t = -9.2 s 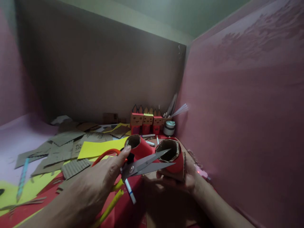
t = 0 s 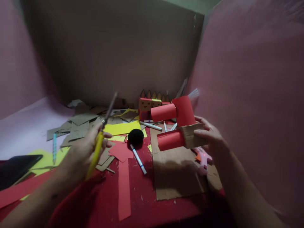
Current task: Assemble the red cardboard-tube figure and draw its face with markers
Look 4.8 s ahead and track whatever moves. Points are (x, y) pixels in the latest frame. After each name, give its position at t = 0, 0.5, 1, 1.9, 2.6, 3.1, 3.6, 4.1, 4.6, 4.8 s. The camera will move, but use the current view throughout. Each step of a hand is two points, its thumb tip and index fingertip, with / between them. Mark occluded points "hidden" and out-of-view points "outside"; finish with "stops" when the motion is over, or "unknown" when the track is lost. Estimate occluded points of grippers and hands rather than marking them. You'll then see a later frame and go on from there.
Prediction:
scissors with red and yellow handles: (103, 125) (98, 128) (101, 129) hidden (98, 142) stops
red cardboard-tube figure: (180, 123) (169, 132) (169, 134) (173, 137) (168, 136) (164, 138) (166, 138) (164, 138) (166, 139) (168, 139)
left hand: (104, 138)/(106, 128) (102, 137)/(104, 141) (103, 139)/(104, 142) unknown
right hand: (191, 132)/(188, 119) (172, 134)/(176, 126) (169, 137)/(178, 119) (170, 152)/(175, 142) (162, 160)/(164, 145) (163, 163)/(161, 144) (184, 137)/(178, 132) (168, 118)/(170, 122) (167, 115)/(169, 120) (186, 125)/(183, 120)

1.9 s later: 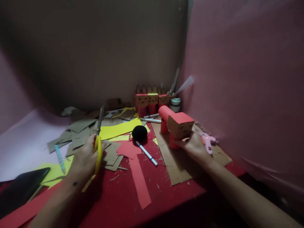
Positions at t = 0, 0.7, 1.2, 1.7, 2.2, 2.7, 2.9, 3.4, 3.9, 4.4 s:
red cardboard-tube figure: (175, 126) (171, 126) (167, 128) (170, 127) (167, 128) (169, 129) (171, 128) (173, 128) (176, 127) (176, 128)
right hand: (175, 140)/(178, 131) (169, 149)/(168, 135) (171, 151)/(166, 134) (186, 124)/(179, 120) (167, 109)/(170, 112) (166, 106)/(169, 111) (186, 112)/(183, 108) (172, 150)/(170, 133) (175, 148)/(174, 138) (179, 154)/(180, 142)

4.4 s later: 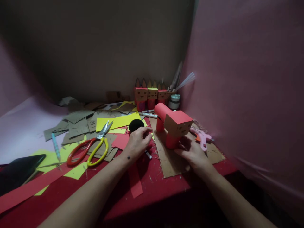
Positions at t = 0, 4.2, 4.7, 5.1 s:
long red paper strip: (134, 178) (134, 178) (134, 178) (125, 185)
small red paper piece: (121, 141) (124, 141) (103, 125) (123, 153)
left hand: (151, 135)/(153, 132) (123, 147)/(128, 131) (108, 126)/(107, 130) (123, 153)/(123, 149)

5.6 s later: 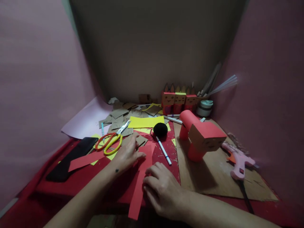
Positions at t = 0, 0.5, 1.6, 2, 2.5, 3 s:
long red paper strip: (140, 184) (140, 189) (81, 222) hidden hidden hidden
small red paper piece: (148, 154) (148, 154) (143, 150) (141, 151) (144, 154) (144, 154)
left hand: (144, 155)/(142, 139) (138, 149)/(139, 142) unknown
right hand: (145, 186)/(143, 185) (152, 175)/(148, 175) (149, 157)/(145, 156) (142, 166)/(133, 160) (134, 174)/(137, 160) (136, 166)/(136, 165)

